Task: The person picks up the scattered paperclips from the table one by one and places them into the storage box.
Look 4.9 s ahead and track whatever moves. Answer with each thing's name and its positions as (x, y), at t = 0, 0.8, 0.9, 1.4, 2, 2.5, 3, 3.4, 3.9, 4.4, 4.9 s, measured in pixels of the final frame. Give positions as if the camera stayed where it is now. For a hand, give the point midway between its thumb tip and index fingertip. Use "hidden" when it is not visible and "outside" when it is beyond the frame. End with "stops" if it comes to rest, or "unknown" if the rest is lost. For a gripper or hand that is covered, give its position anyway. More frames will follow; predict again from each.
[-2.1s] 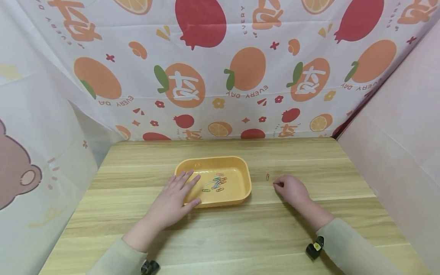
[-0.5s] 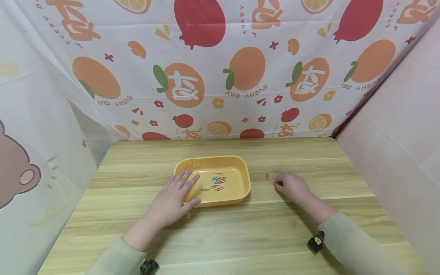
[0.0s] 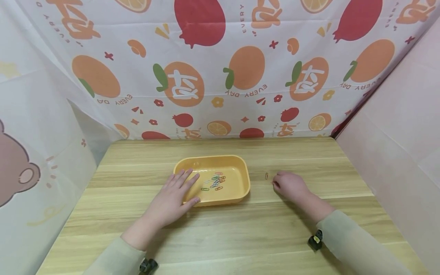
red paperclip: hidden hidden hidden hidden hidden (275, 181) (275, 178) (275, 176) (271, 169) (253, 160) (229, 160)
right hand: (264, 185) (264, 183) (264, 183) (264, 183) (263, 183) (263, 182) (263, 179) (263, 177) (259, 170) (242, 160) (217, 162)

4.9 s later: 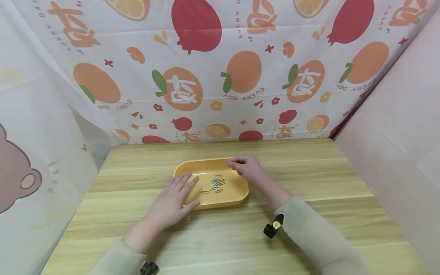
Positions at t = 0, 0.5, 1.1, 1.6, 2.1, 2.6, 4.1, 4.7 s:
red paperclip: (228, 163) (213, 179) (212, 193) stops
right hand: (216, 164) (201, 181) (200, 195) (199, 194) (198, 184) (214, 171) (258, 174) (255, 178)

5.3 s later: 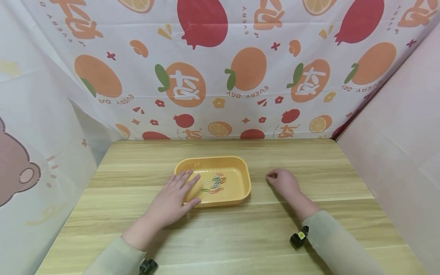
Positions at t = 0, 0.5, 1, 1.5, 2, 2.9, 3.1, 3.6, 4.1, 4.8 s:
orange paperclip: (267, 178) (265, 177) (265, 177) (264, 178) (266, 173) (265, 168) (263, 165) (252, 158) (238, 158) (220, 170)
right hand: (256, 178) (255, 178) (254, 179) (253, 180) (255, 175) (254, 169) (253, 167) (242, 159) (226, 160) (208, 170)

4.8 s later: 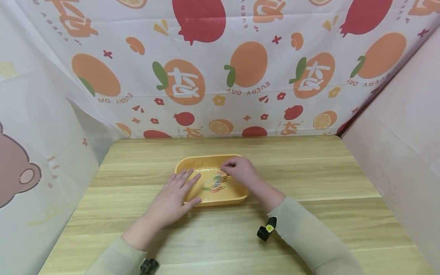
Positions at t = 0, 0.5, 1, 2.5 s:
orange paperclip: (221, 169) (211, 181) (206, 185) (208, 185)
right hand: (209, 169) (200, 184) (196, 186) (230, 169)

